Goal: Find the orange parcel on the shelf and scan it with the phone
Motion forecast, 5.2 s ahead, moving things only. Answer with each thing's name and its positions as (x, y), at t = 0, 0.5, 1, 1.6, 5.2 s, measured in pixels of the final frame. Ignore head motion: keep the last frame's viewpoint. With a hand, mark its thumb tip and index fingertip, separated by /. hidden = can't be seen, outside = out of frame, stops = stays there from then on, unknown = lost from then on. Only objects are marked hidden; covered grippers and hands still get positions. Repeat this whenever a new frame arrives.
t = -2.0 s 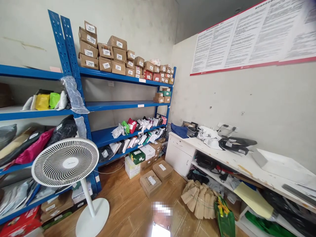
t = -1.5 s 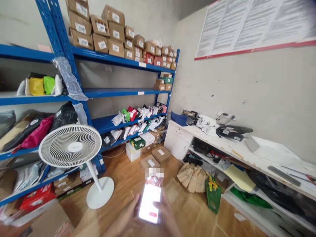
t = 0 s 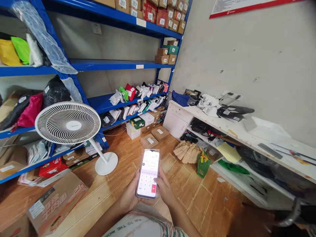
left hand: (138, 169)/(148, 170) (144, 176)/(142, 165) (142, 184)/(144, 164) (143, 185)/(145, 165) unknown
right hand: (154, 178)/(151, 162) (148, 182)/(150, 162) (152, 180)/(151, 161) (153, 172)/(151, 161) unknown

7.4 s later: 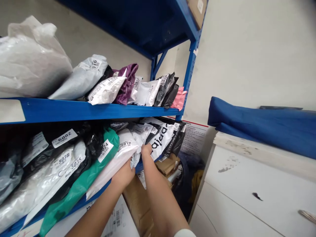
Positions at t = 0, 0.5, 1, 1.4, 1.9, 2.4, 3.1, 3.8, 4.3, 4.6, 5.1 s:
teal green parcel: (86, 176) (86, 176) (86, 176) (99, 148) (88, 145) (79, 144) (76, 164) (75, 156) outside stops
pale pink parcel: (113, 165) (113, 165) (121, 159) (127, 155) (133, 149) (136, 146) (140, 154) (142, 148) (133, 155) stops
gray parcel labeled 6005: (7, 178) (7, 178) (7, 178) (7, 178) (7, 178) (7, 178) (7, 178) (7, 178) (7, 178) (7, 178) outside
white parcel labeled 5036: (39, 184) (39, 184) (39, 184) (39, 184) (39, 184) (39, 184) (39, 184) (39, 184) (39, 184) (39, 184) (54, 182)
right hand: (142, 141)/(143, 142) (153, 142)/(154, 143) unknown

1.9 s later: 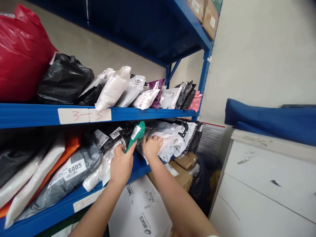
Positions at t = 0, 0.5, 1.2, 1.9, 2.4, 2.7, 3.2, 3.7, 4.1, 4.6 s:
teal green parcel: (135, 137) (134, 135) (141, 145) (142, 140) (126, 153) stops
pale pink parcel: (159, 144) (160, 142) (166, 148) (166, 143) (163, 146) stops
gray parcel labeled 6005: (67, 176) (67, 176) (67, 176) (67, 176) (67, 176) (67, 176) (66, 177) (78, 169) (81, 155) (97, 156)
white parcel labeled 5036: (101, 168) (101, 168) (101, 168) (101, 168) (101, 168) (101, 168) (113, 162) (106, 169) (120, 166) (119, 162)
black parcel labeled 6002: (109, 138) (109, 138) (109, 138) (109, 138) (109, 138) (109, 138) (109, 138) (114, 141) (116, 148) (128, 136)
left hand: (128, 153)/(134, 141) (128, 153)/(135, 140) (133, 164)/(131, 151) (137, 159)/(135, 147) (131, 164)/(133, 149) (126, 170)/(136, 152) (93, 170)/(94, 155) (76, 180)/(65, 165) (74, 169)/(70, 164) (92, 175)/(89, 162)
right hand: (145, 136)/(147, 137) (140, 131)/(140, 134) (168, 148)/(181, 149) (161, 145)/(174, 140) (148, 134)/(149, 136) (148, 138)/(147, 140) (116, 154)/(120, 156) (109, 146)/(114, 145) (121, 146)/(121, 150) (117, 155)/(128, 145)

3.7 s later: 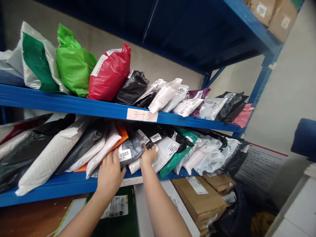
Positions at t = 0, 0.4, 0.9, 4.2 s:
gray parcel labeled 6005: (123, 154) (126, 144) (138, 148) (141, 162)
white parcel labeled 5036: (141, 161) (155, 162) (156, 158) (157, 153)
black parcel labeled 6002: (150, 140) (151, 146) (160, 139) (160, 139)
left hand: (122, 162)/(116, 148) (121, 153)/(118, 149) (132, 163)/(130, 151) (108, 163)/(117, 152)
right hand: (144, 142)/(147, 142) (156, 145)/(155, 149) (153, 152)/(163, 146) (116, 146)/(121, 145)

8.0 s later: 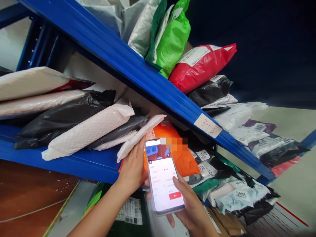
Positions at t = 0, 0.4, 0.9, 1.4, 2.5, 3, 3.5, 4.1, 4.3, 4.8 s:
smartphone: (164, 176) (165, 177) (158, 175) (158, 175) hidden hidden (159, 170) (156, 156) (155, 153) (158, 155)
thin pinkish-white parcel: (141, 136) (140, 136) (140, 137) (141, 137) (141, 139) (140, 140) (137, 142) stops
left hand: (148, 162)/(143, 136) (146, 160)/(144, 139) (147, 158)/(146, 143) (147, 160)/(147, 143) (147, 164)/(147, 162) (148, 165)/(146, 167) (145, 163)/(149, 147) (135, 158)/(141, 164) stops

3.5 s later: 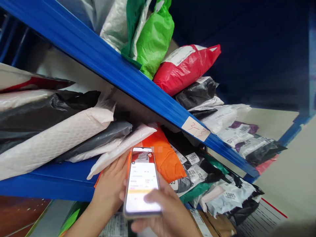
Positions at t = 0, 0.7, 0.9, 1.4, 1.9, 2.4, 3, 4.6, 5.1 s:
smartphone: (143, 182) (141, 165) (141, 161) (143, 163) (164, 203) outside outside hidden (153, 197)
thin pinkish-white parcel: (122, 149) (119, 149) (119, 149) (121, 149) (120, 149) (135, 147) (139, 147) (145, 146) (142, 135)
left hand: (131, 172)/(136, 154) (117, 169)/(125, 175) (117, 168)/(124, 175) (116, 170)/(123, 177) (121, 171)/(124, 174) (128, 166)/(124, 149) (127, 166)/(124, 151) (139, 171)/(140, 162) (136, 170)/(142, 158)

